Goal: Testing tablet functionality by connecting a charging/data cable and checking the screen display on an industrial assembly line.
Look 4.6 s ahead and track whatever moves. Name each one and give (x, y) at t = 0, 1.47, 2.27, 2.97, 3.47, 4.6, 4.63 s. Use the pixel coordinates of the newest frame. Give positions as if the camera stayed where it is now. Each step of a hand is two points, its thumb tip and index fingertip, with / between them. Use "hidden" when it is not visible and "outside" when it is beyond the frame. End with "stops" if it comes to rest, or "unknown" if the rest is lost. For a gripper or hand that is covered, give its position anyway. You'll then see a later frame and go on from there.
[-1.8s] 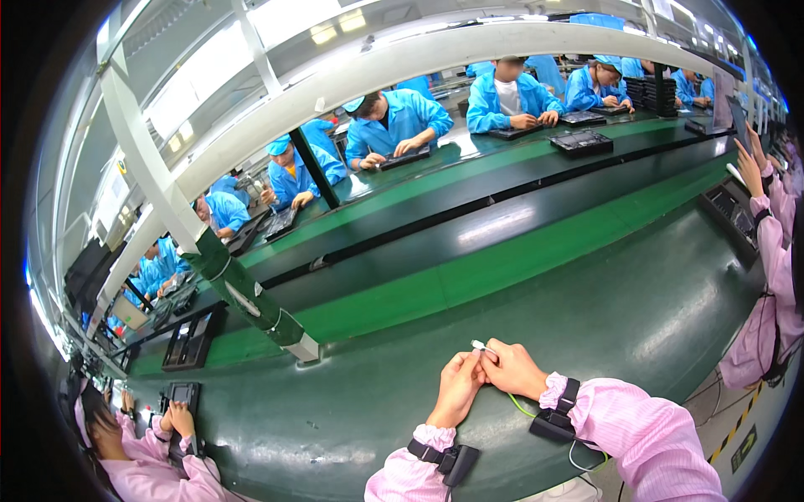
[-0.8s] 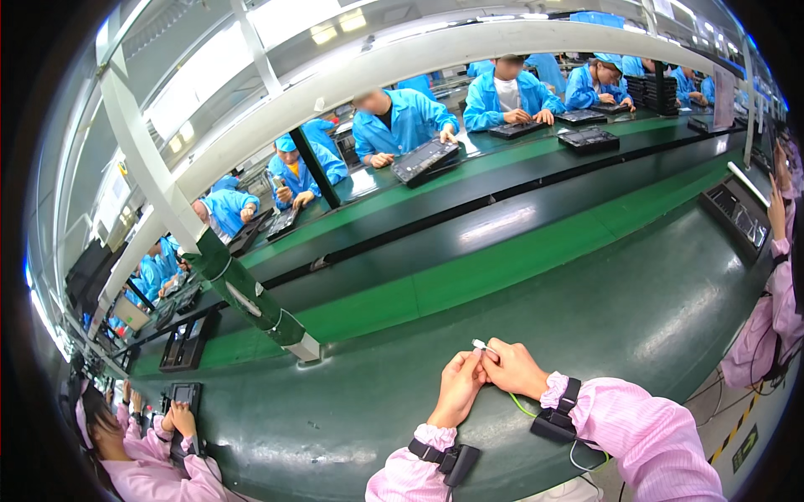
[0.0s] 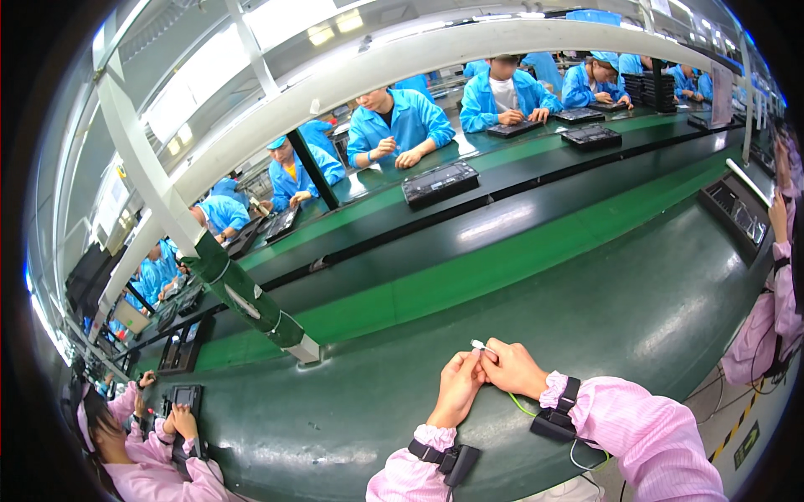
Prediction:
white earphone cable with white plug: (479, 345) (479, 345) (479, 344) (480, 344) (480, 345) (499, 336) (504, 335)
right hand: (483, 357)/(490, 358) (483, 357)/(490, 359) (482, 357)/(491, 358) (483, 356)/(491, 359) (483, 354)/(493, 358) (502, 347)/(510, 352) (505, 348)/(513, 353)

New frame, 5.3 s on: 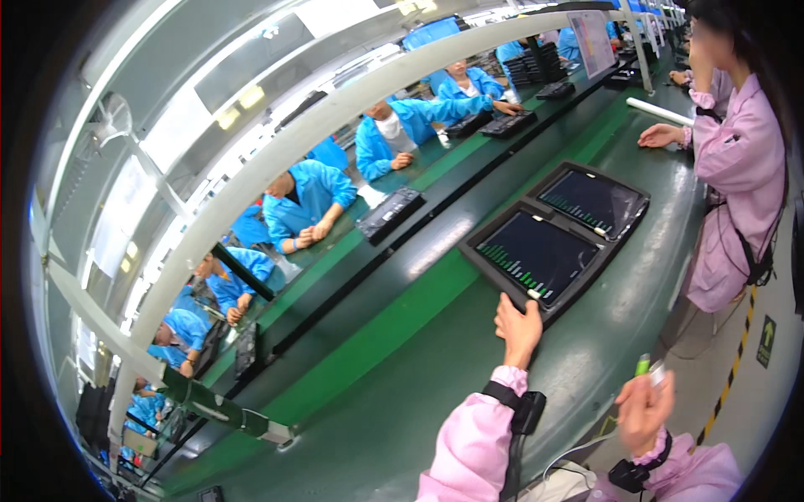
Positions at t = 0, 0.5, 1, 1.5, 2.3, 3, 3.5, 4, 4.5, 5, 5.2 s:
black foam tray holding two tablets: (560, 231) (549, 265) (442, 436) (397, 480) (447, 446) (457, 439) (465, 436) stops
white earphone cable with white plug: (658, 373) (643, 384) (504, 494) outside outside outside outside (566, 468) (572, 460) stops
lime green charging cable: (642, 368) (628, 398) outside outside outside outside outside stops
left hand: (533, 300)/(500, 295) (507, 331)/(492, 324) outside/(382, 485) (371, 433)/(362, 420) (379, 422)/(368, 409) (387, 432)/(369, 409) (401, 472)/(372, 417) (394, 465)/(366, 415) (449, 376)/(430, 352) (479, 367)/(449, 346) (486, 381)/(456, 344)
right hand: (637, 383)/(642, 387) (635, 400)/(643, 405) outside outside outside outside outside (578, 470)/(560, 484) (573, 470)/(568, 482) (568, 468)/(561, 479) (567, 467)/(560, 482)

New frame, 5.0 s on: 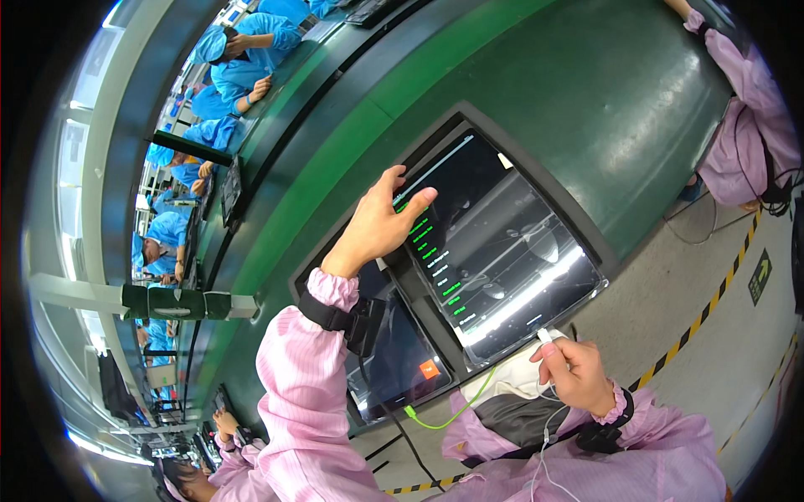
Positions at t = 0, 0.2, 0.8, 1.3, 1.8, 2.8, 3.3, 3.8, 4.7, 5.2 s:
white earphone cable with white plug: (545, 338) (545, 336) (549, 336) (537, 441) (536, 433) (555, 334) stops
left hand: (432, 195)/(397, 170) (442, 214)/(405, 167) (441, 256)/(407, 175) (409, 263)/(383, 201) (458, 372)/(456, 328) (457, 336)/(447, 289) (449, 339)/(431, 287) (447, 328)/(426, 286) (470, 357)/(456, 309) (500, 360)/(480, 332)
right hand: (545, 349)/(536, 361) (544, 348)/(535, 365) (585, 367)/(581, 355) (525, 445)/(505, 429) (516, 439)/(494, 422) (573, 348)/(577, 341) (557, 343)/(557, 340) (557, 343)/(555, 341) (558, 339)/(555, 343) (556, 338)/(549, 347)

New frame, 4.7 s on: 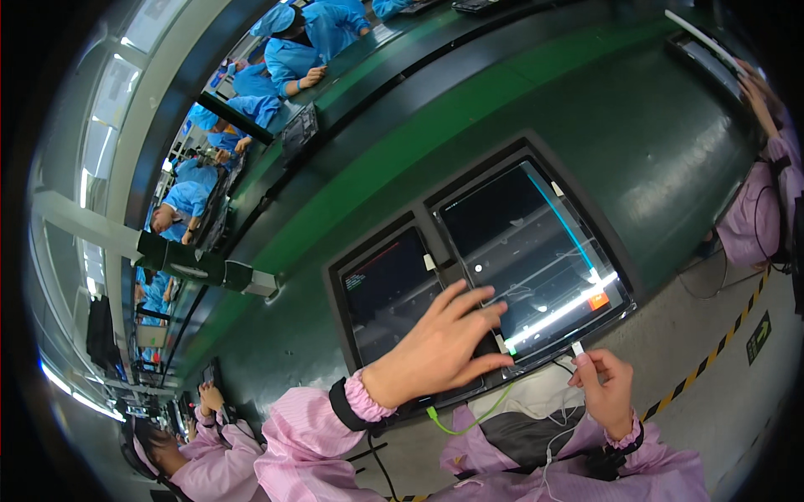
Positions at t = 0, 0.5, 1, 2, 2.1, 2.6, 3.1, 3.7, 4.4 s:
white earphone cable with white plug: (579, 351) (581, 349) (567, 379) (573, 389) (597, 369) (593, 357) (594, 351) (624, 365) (447, 419)
lime green charging cable: (462, 430) (462, 430) (462, 430) (552, 381) (577, 364) (577, 353) (578, 350) (582, 359) (582, 359)
left hand: (504, 363)/(501, 315) (530, 369)/(519, 340) (471, 372)/(441, 330) (400, 386)/(340, 325) (422, 345)/(376, 271) (480, 212)/(443, 176) (493, 221)/(449, 183) (494, 261)/(462, 187) (368, 277)/(352, 254)
right hand: (581, 358)/(576, 363) (579, 357)/(570, 366) (557, 391)/(557, 395) (544, 402)/(572, 414) (580, 376)/(609, 392) (581, 368)/(613, 376) (579, 362)/(612, 370) (620, 368)/(614, 367) (443, 435)/(464, 442)

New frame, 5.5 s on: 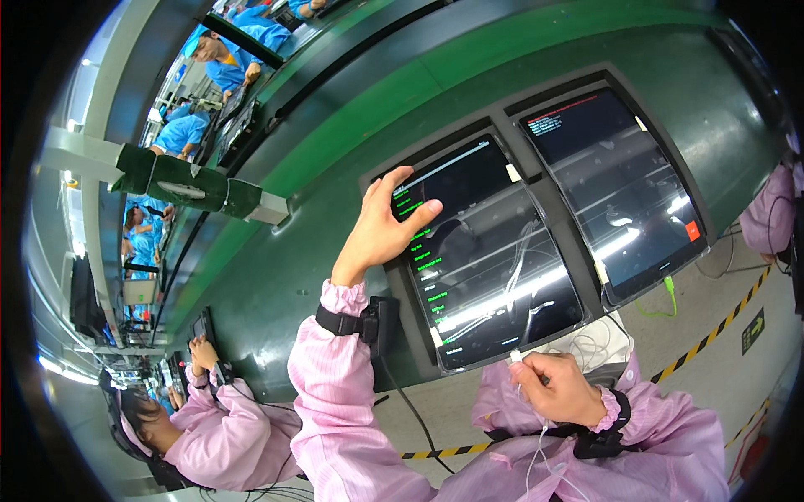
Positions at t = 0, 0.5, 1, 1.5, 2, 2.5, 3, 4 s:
white earphone cable with white plug: (516, 358) (520, 355) (550, 419) (580, 366) (580, 362) (523, 360) stops
left hand: (437, 208)/(407, 169) (449, 237)/(413, 175) (439, 249)/(396, 168) (443, 333)/(391, 277) (458, 344)/(400, 283) (427, 284)/(395, 253) (426, 286)/(395, 256) (424, 295)/(395, 264)
right hand: (514, 370)/(523, 382) (516, 369)/(520, 377) (559, 436)/(546, 427) (565, 381)/(553, 375) (567, 373)/(555, 364) (577, 353)/(561, 350) (518, 375)/(525, 373) (518, 373)/(524, 373)

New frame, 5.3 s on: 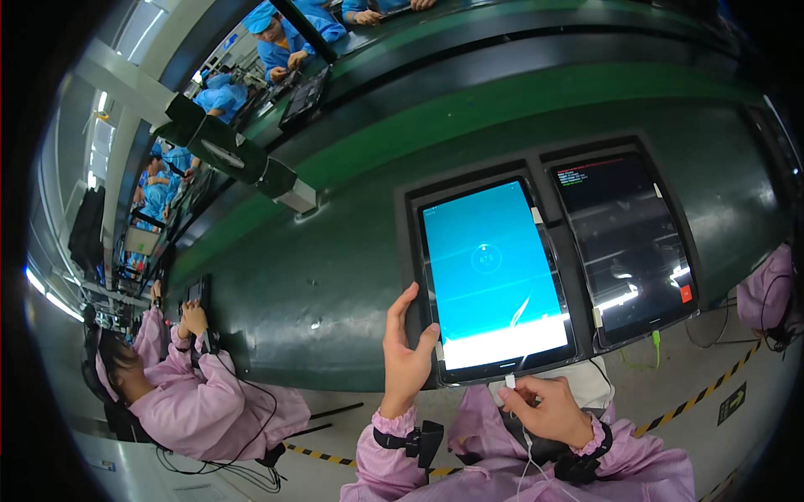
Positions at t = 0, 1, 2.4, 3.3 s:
white earphone cable with white plug: (510, 383) (509, 384) (726, 329) (431, 349)
lime green charging cable: (657, 349) (657, 349) (721, 312) (445, 339)
left hand: (442, 326)/(413, 288) (471, 388)/(415, 315) (586, 357)/(546, 295) (238, 358)/(243, 353)
right hand: (505, 394)/(511, 399) (503, 400)/(502, 408) (718, 321)/(712, 344) (450, 355)/(455, 354)

